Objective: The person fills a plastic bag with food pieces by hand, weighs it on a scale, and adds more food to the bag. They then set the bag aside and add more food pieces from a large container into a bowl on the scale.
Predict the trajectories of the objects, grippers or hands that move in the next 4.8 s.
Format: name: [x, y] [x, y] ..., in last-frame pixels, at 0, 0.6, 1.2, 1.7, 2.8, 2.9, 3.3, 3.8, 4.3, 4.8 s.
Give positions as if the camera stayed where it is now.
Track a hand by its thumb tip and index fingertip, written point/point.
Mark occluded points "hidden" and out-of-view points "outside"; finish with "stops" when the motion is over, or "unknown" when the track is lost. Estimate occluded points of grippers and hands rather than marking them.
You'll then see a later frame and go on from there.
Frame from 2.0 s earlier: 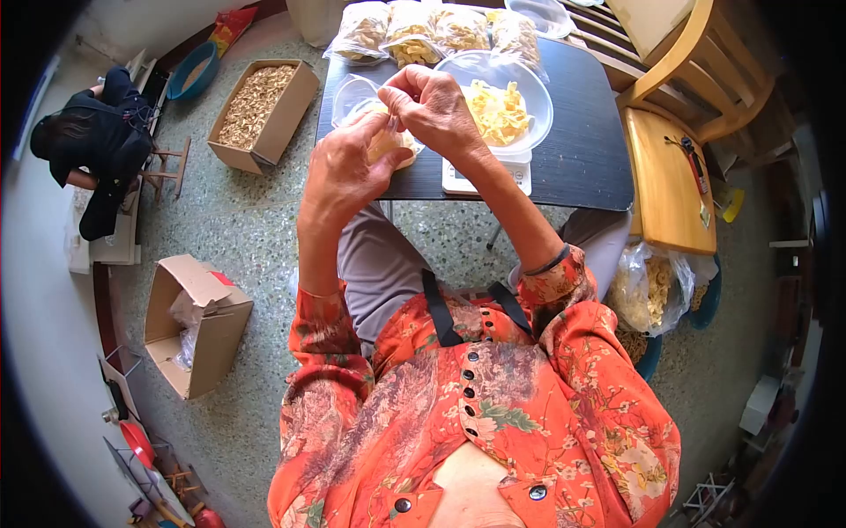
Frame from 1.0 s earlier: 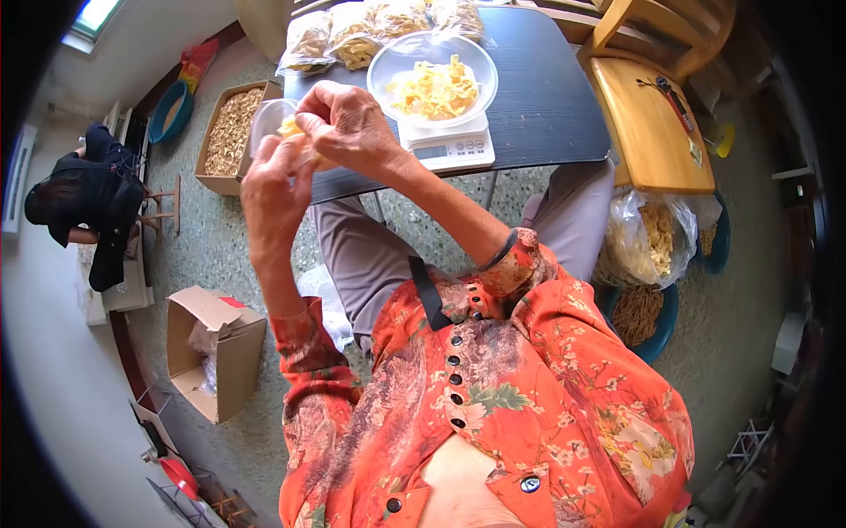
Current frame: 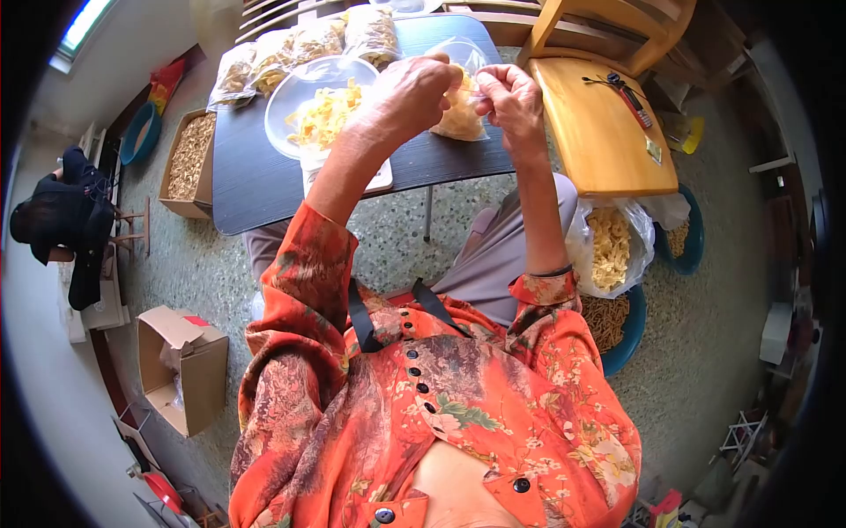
open clear plastic bag of yellow food pieces: [461, 103] [461, 74] [452, 82] [445, 87] [426, 92] [426, 92] [432, 90] [428, 92] [437, 101] [427, 90]
clump of yellow food strips: hidden hidden hidden hidden [327, 86] [324, 78] [320, 73] [414, 70] hidden hidden
left hand: [445, 101]/[449, 87] [437, 73]/[429, 77] [320, 80]/[317, 75] [341, 98]/[355, 90] [316, 92]/[319, 80] [310, 83]/[312, 71] [304, 73]/[308, 67] [412, 60]/[411, 56] [445, 82]/[440, 79] [299, 72]/[298, 71]
right hand: [482, 75]/[479, 76] [476, 41]/[477, 50] [482, 43]/[482, 50] [474, 52]/[469, 57] [456, 60]/[452, 64] [457, 61]/[453, 66] [463, 59]/[461, 66] [452, 63]/[453, 68] [457, 63]/[455, 66] [460, 63]/[458, 64]

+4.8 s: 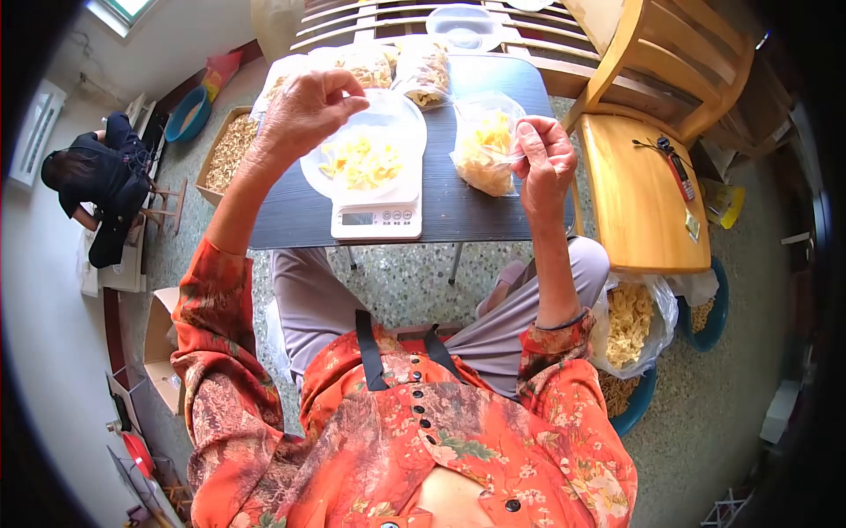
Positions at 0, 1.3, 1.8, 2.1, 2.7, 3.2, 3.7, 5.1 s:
open clear plastic bag of yellow food pieces: [486, 148] [473, 146] [474, 147] [469, 147] [476, 146] [475, 142] [469, 144] [458, 148]
left hand: [357, 104]/[356, 103] [350, 136]/[346, 139] [339, 125]/[337, 124] [395, 110]/[396, 107] [374, 125]/[376, 123] [310, 74]/[311, 58] [337, 115]/[338, 77] [317, 111]/[313, 73]
right hand: [524, 125]/[522, 125] [511, 127]/[508, 127] [509, 124]/[506, 125] [501, 128]/[500, 129] [511, 125]/[510, 126] [517, 126]/[516, 127] [509, 131]/[511, 130] [492, 134]/[494, 133]

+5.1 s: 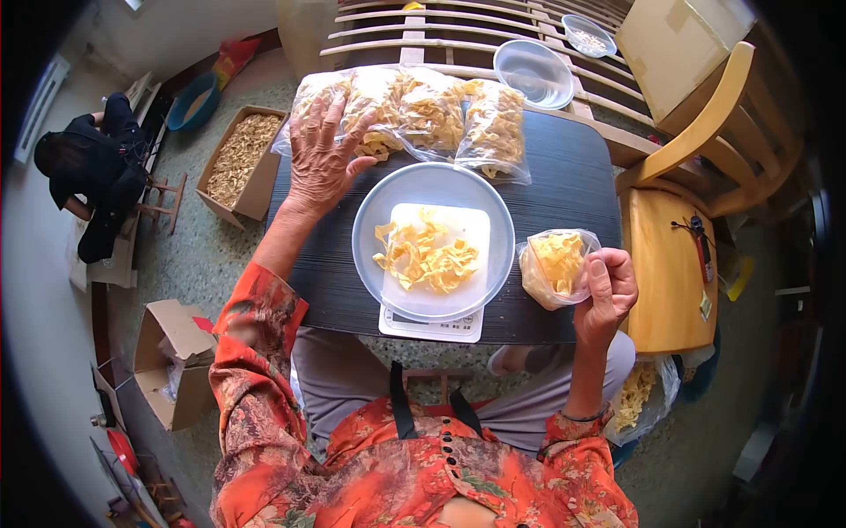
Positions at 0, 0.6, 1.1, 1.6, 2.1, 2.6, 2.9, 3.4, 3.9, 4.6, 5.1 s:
sealed plastic bag of yellow food pieces: [493, 129] [493, 129] [493, 129] [504, 131] [500, 123] stops
left hand: [372, 160]/[375, 113] [378, 149]/[384, 108] [416, 164]/[437, 137] [461, 158]/[511, 154] [487, 140]/[516, 153] [489, 139]/[516, 144] [482, 112]/[516, 112] outside outside [481, 263]/[485, 248] [450, 239]/[451, 232]
right hand: [597, 265]/[597, 260] [595, 261]/[593, 256] [594, 263]/[593, 259] [598, 261]/[597, 257] [600, 261]/[596, 256] [599, 259]/[596, 256] [605, 258]/[602, 255] [603, 249]/[597, 251] [597, 254]/[593, 252] [603, 269]/[598, 268] [604, 270]/[600, 269]

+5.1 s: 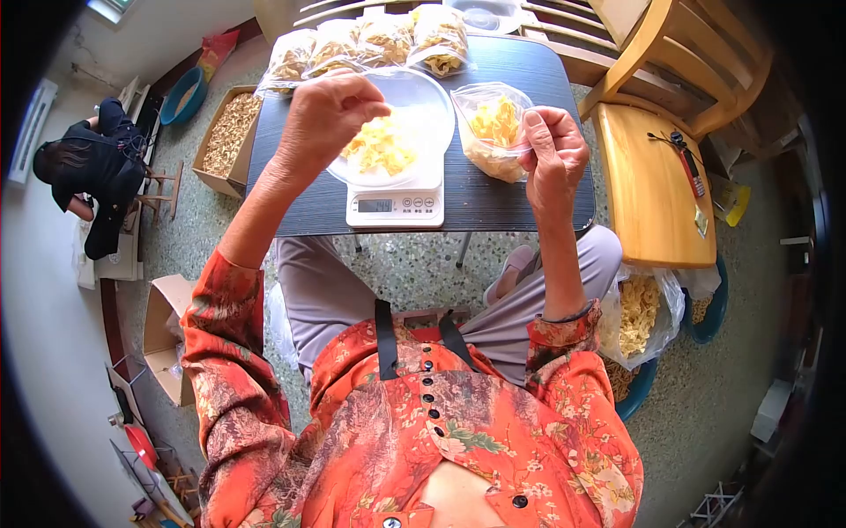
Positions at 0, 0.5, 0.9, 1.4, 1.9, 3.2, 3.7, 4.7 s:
open clear plastic bag of yellow food pieces: [493, 132] [494, 131] [495, 129] [507, 131] [505, 130] [519, 133] [519, 142] [504, 131]
long yellow food strip: hidden [372, 80] [470, 73] hidden hidden hidden hidden hidden
left hand: [380, 107]/[380, 102] [337, 82]/[335, 76] [443, 85]/[439, 70] [409, 95]/[412, 89] [397, 141]/[391, 134] [514, 105]/[510, 100] [527, 136]/[526, 114] [381, 155]/[383, 148]
right hand: [532, 115]/[530, 120] [533, 113]/[530, 118] [532, 112]/[528, 117] [552, 113]/[548, 114] [547, 113]/[545, 113] [555, 113]/[551, 116] [555, 113]/[553, 115] [550, 114]/[545, 112]

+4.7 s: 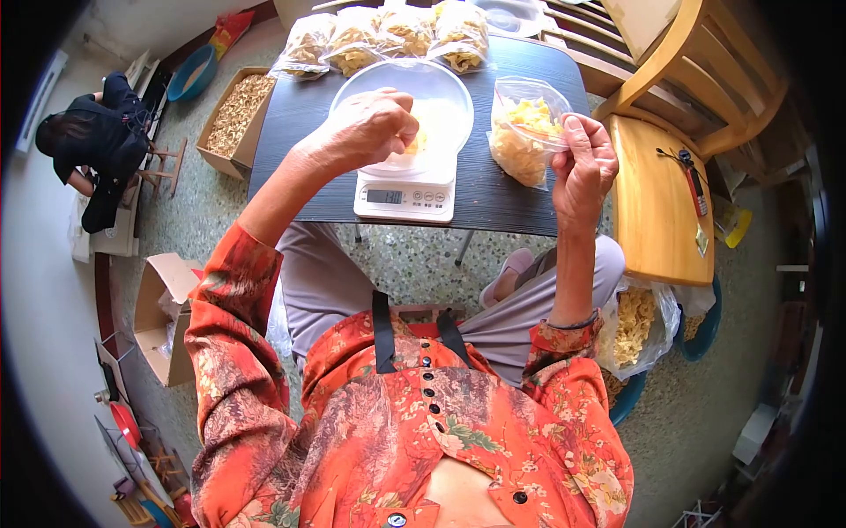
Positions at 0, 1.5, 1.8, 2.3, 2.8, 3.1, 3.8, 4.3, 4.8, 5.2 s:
open clear plastic bag of yellow food pieces: [526, 133] [546, 149] [531, 136] [525, 134] [523, 133] [522, 132] [536, 138] [528, 134] stops
left hand: [398, 145]/[401, 138] [555, 143]/[553, 132] [374, 91]/[376, 89] [367, 115]/[368, 108] [373, 91]/[364, 76] [375, 67]/[376, 65] [535, 106]/[532, 95] [440, 74]/[442, 67] [397, 146]/[389, 135] [391, 140]/[390, 136]

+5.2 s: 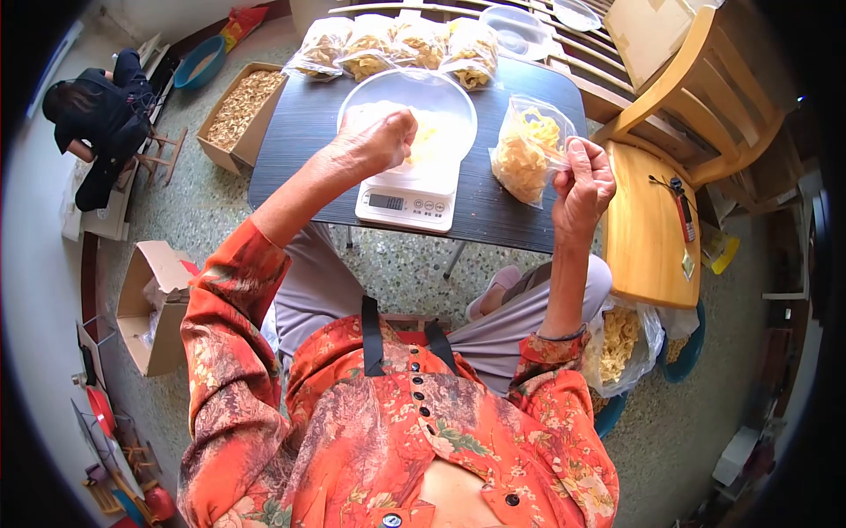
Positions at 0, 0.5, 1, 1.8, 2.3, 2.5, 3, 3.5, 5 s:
open clear plastic bag of yellow food pieces: [530, 150] [532, 152] [532, 152] [554, 165] [536, 160] [526, 145] [522, 147] [527, 148] [534, 147]
curly yellow food strip: hidden [430, 85] [513, 86] hidden hidden hidden hidden hidden hidden
left hand: [401, 146]/[400, 142] [415, 84]/[411, 88] [506, 88]/[499, 87] [553, 174]/[564, 148] [546, 141]/[557, 127] [450, 90]/[452, 83] [429, 132]/[429, 129] [412, 88]/[410, 92] [409, 117]/[410, 111]
right hand: [577, 143]/[573, 144] [577, 143]/[574, 145] [574, 144]/[571, 145] [586, 151]/[581, 144] [581, 134]/[584, 127] [572, 132]/[573, 124] [569, 136]/[568, 129] [572, 137]/[572, 132] [583, 136]/[585, 131]

